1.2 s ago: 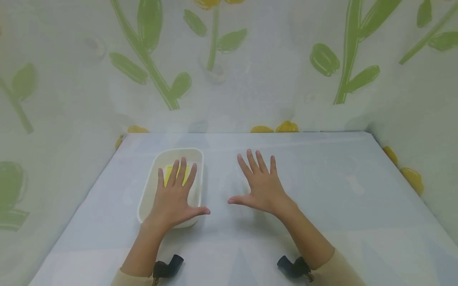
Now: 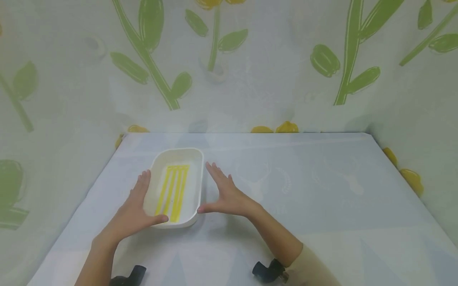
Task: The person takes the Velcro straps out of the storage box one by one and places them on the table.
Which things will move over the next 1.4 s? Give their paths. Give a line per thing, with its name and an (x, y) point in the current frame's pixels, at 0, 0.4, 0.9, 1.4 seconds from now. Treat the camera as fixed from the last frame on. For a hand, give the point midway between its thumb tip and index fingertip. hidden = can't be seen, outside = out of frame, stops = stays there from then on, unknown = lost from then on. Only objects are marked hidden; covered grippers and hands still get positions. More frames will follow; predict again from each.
left hand: (155, 194) (145, 197) (146, 201) (148, 200)
right hand: (200, 186) (196, 190) (192, 193) (194, 194)

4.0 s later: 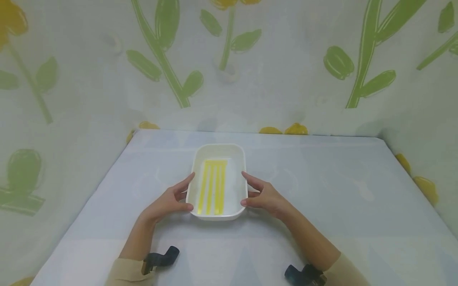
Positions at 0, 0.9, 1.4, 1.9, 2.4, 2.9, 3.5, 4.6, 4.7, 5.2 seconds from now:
white plastic storage box: (218, 181) (235, 182) (241, 182) (247, 183) (254, 184) (260, 186) (267, 188) (272, 191) stops
yellow Velcro strap: (203, 187) (218, 186) (224, 186) (229, 188) (236, 189) (241, 191) (246, 193) (250, 194) stops
yellow Velcro strap: (210, 188) (226, 187) (232, 187) (237, 188) (243, 190) (248, 191) (254, 194) (258, 196) stops
left hand: (194, 191) (211, 191) (217, 191) (223, 192) (229, 193) (236, 195) (241, 198) (240, 194) stops
right hand: (239, 188) (258, 189) (265, 189) (271, 191) (278, 192) (285, 195) (292, 198) (302, 198) (303, 196) (306, 185)

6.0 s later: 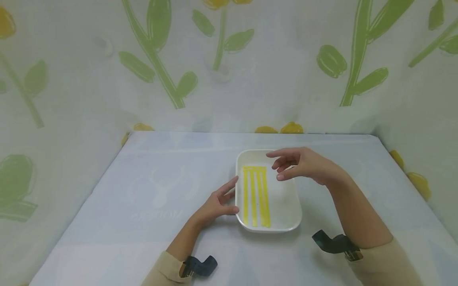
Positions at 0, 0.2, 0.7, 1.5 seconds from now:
right hand: (271, 168) (263, 164) (250, 158) (247, 169)

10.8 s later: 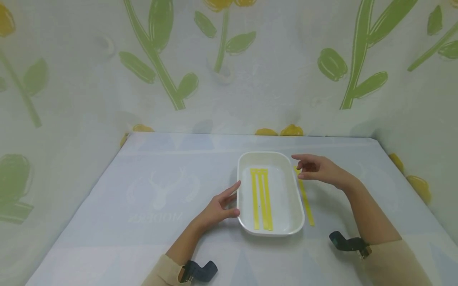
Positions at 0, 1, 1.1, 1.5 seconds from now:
right hand: (294, 168) (268, 158) (265, 159) (256, 169)

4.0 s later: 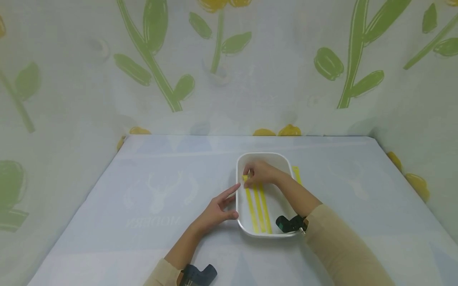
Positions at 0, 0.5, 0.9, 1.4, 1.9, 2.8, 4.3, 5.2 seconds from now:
yellow Velcro strap: (250, 203) (242, 196) (246, 192) (251, 183) (249, 174) (257, 161) (302, 161) (320, 183)
right hand: (243, 182) (240, 175) (238, 169) (240, 157) (241, 154) (254, 142) (301, 144) (315, 165)

